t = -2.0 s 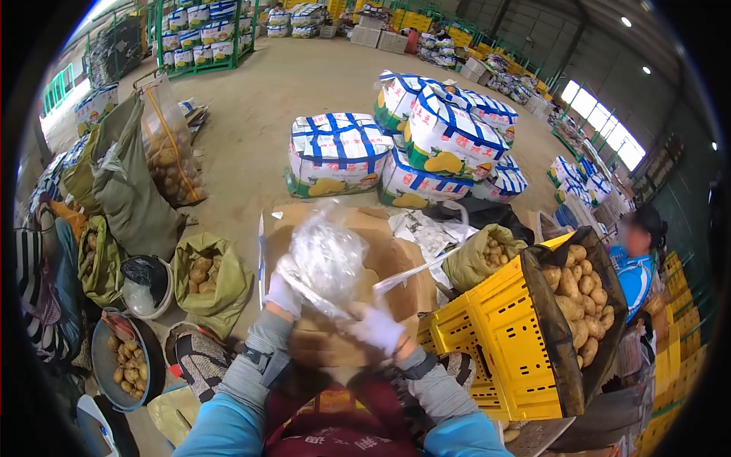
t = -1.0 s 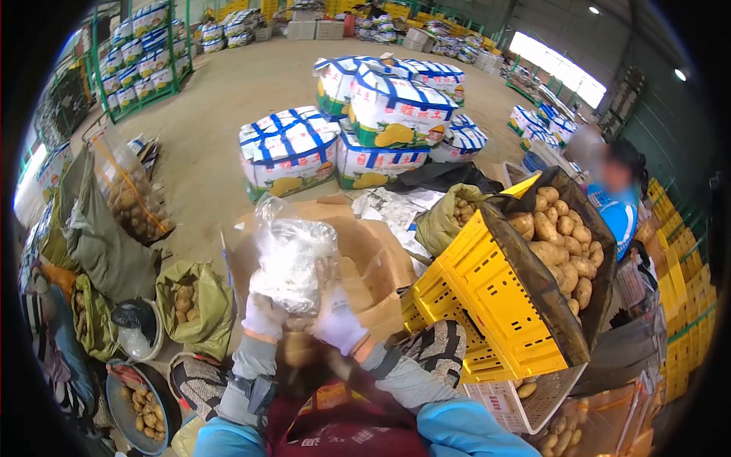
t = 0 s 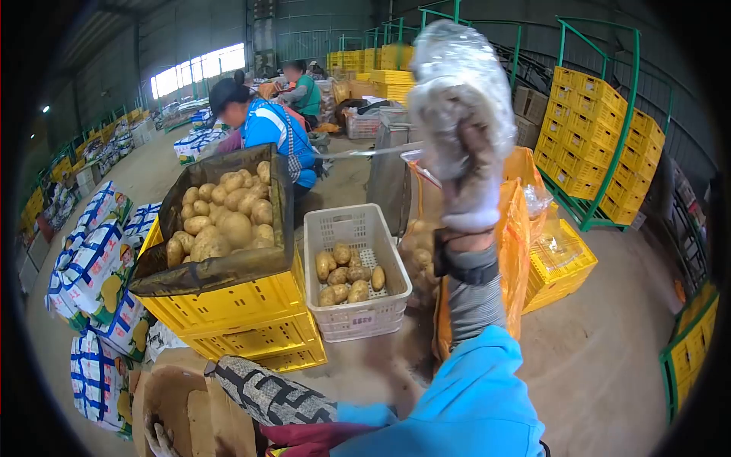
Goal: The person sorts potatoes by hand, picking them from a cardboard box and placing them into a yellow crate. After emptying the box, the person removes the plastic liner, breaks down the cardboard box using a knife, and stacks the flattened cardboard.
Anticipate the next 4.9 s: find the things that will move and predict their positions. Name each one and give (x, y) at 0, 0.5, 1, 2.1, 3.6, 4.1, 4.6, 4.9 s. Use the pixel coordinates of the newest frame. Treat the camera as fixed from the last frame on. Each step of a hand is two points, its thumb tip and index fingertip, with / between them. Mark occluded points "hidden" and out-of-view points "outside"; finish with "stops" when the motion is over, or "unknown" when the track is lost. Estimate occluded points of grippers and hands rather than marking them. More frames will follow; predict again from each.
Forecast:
printed cardboard potato box: (192, 411) (184, 439) outside (161, 449) outside outside outside outside
left hand: (157, 427)/(153, 415) (234, 453)/(213, 445) outside (221, 454)/(222, 451) unknown
right hand: (469, 118)/(463, 96) (386, 98)/(388, 79) (156, 428)/(148, 421) (204, 444)/(197, 435) (143, 447)/(116, 425) (146, 446)/(118, 425) (145, 450)/(119, 428) (135, 450)/(111, 426)

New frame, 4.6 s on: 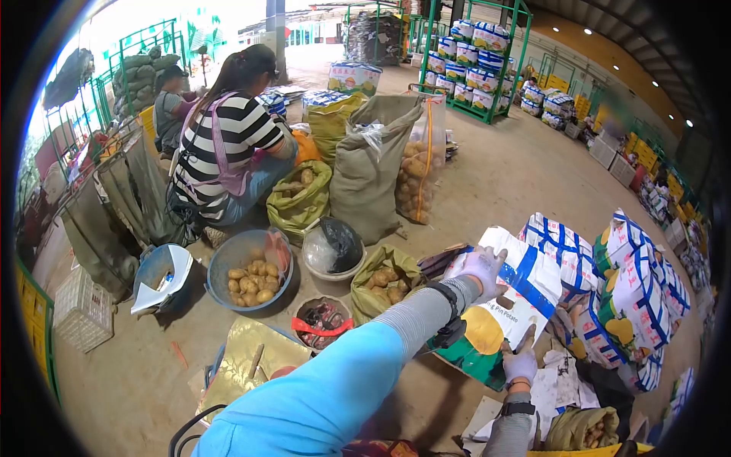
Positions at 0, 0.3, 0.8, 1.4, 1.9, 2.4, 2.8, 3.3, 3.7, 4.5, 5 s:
printed cardboard potato box: (503, 308) (498, 298) (527, 290) (526, 284) (520, 269) (506, 279) (496, 263) (493, 264) (497, 270) (502, 273) (494, 270)
small knife: hidden hidden hidden hidden (549, 402) (543, 345) (518, 285) (509, 301) (502, 313) (493, 332) (489, 336)
left hand: (505, 289)/(502, 253) (488, 335)/(494, 294) (506, 302)/(517, 277) (505, 298)/(518, 275) (506, 292)/(515, 269) (481, 323)/(483, 298) (479, 301)/(481, 269) (482, 310)/(483, 291) (480, 320)/(483, 306) (487, 316)/(483, 313) (478, 322)/(481, 322)
right hand: (505, 347)/(536, 327) (509, 330)/(540, 312) (539, 393)/(538, 399) (535, 426)/(541, 424) (562, 396)/(562, 396) (534, 354)/(534, 347) (522, 293)/(526, 288) (506, 305)/(506, 302) (504, 317)/(510, 320) (483, 345)/(492, 344) (479, 350)/(486, 349)

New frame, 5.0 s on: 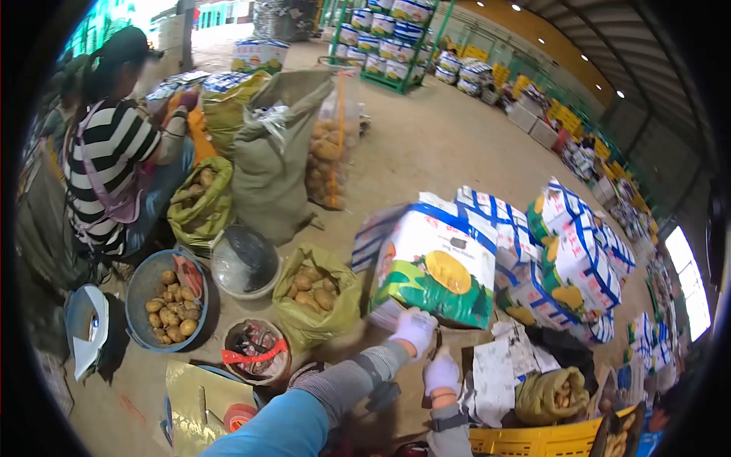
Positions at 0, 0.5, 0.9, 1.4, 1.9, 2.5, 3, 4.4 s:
printed cardboard potato box: (434, 268) (433, 291) (461, 328) (466, 323) (473, 327) stops
small knife: (440, 340) (467, 359) (493, 376) (459, 367) (442, 362) (471, 310) (464, 313) (391, 391)
left hand: (425, 329)/(428, 327) (450, 346)/(451, 341) (488, 344)/(484, 340) (488, 313)/(486, 309) (490, 297)/(485, 293) (494, 294)/(487, 292) (494, 298)/(488, 297) (497, 287)/(490, 289)
right hand: (432, 357)/(440, 353) (448, 363)/(454, 363) (471, 372)/(480, 367) (459, 344)/(463, 345) (439, 375)/(444, 372) (483, 327)/(485, 328) (461, 338)/(466, 335) (411, 398)/(407, 400)

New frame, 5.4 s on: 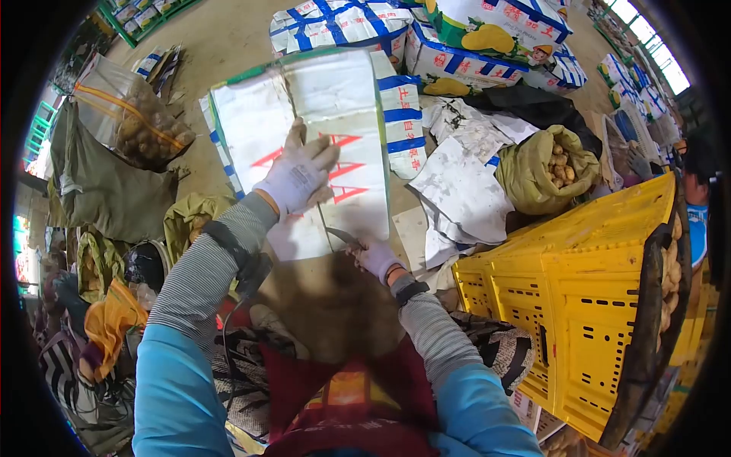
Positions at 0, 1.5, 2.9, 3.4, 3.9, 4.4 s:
printed cardboard potato box: (308, 154) (269, 148) (256, 149) (265, 141) (302, 149) (299, 156)
small knife: (345, 238) (306, 232) (154, 354) stops
left hand: (328, 196)/(326, 177) (233, 219)/(222, 191) (231, 214)/(227, 193) (234, 227)/(228, 209) (235, 235)/(235, 209) (242, 248)/(235, 219)
right hand: (351, 247)/(350, 254) (295, 246)/(312, 241) (454, 218)/(477, 197) (301, 205)/(292, 168) (409, 195)/(418, 180) (326, 255)/(331, 246)

